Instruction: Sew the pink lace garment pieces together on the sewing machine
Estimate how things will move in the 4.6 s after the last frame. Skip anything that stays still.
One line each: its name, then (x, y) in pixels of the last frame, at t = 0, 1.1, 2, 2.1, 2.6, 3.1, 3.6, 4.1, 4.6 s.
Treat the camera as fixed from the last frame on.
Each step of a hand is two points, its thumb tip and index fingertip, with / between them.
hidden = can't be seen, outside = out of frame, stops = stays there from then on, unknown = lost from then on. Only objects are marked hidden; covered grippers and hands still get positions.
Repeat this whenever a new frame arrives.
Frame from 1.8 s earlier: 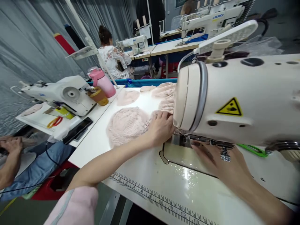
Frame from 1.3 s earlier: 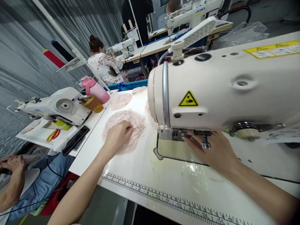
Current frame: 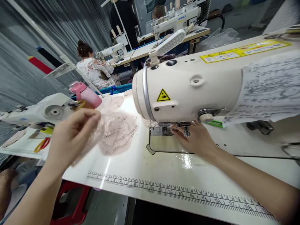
pink lace garment piece: (92, 137) (158, 157) (157, 156) (157, 155) (154, 148) (158, 140) (156, 141) (156, 139) (155, 136)
left hand: (96, 116)/(96, 117) (165, 145)/(168, 132) (163, 143)/(167, 131) (163, 143)/(167, 131) (155, 188)/(157, 182) (161, 158)/(162, 155) (159, 147)/(161, 150) (158, 149)/(161, 147) (159, 150)/(164, 146)
right hand: (175, 130)/(172, 128) (180, 138)/(169, 133) unknown

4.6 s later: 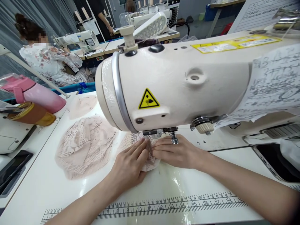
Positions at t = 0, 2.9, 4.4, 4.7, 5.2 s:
pink lace garment piece: (138, 144) (132, 139) (128, 135) stops
left hand: (145, 160)/(150, 153) (144, 153)/(153, 142) (143, 152)/(148, 137) (144, 151)/(149, 137) (147, 150)/(151, 136)
right hand: (159, 150)/(156, 154) (170, 138)/(151, 139) (161, 142)/(155, 145) (164, 139)/(153, 140) unknown

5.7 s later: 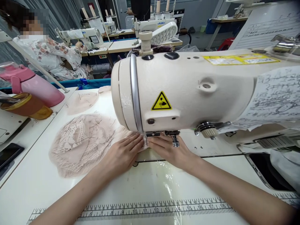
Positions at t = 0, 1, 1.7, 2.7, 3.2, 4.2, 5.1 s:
left hand: (139, 150)/(146, 142) (137, 152)/(148, 142) (138, 151)/(146, 140) (144, 149)/(149, 137) (141, 150)/(148, 141) (144, 148)/(146, 138) (146, 146)/(146, 137)
right hand: (164, 144)/(148, 144) (156, 148)/(149, 151) (158, 147)/(150, 150) unknown

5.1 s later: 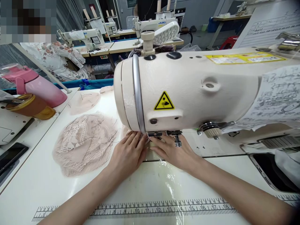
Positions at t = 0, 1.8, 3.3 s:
pink lace garment piece: (129, 131) (123, 119) hidden
pink lace garment piece: (85, 144) (134, 158) (142, 171)
left hand: (147, 146)/(148, 137) (142, 189)/(149, 170) (145, 147)/(145, 144)

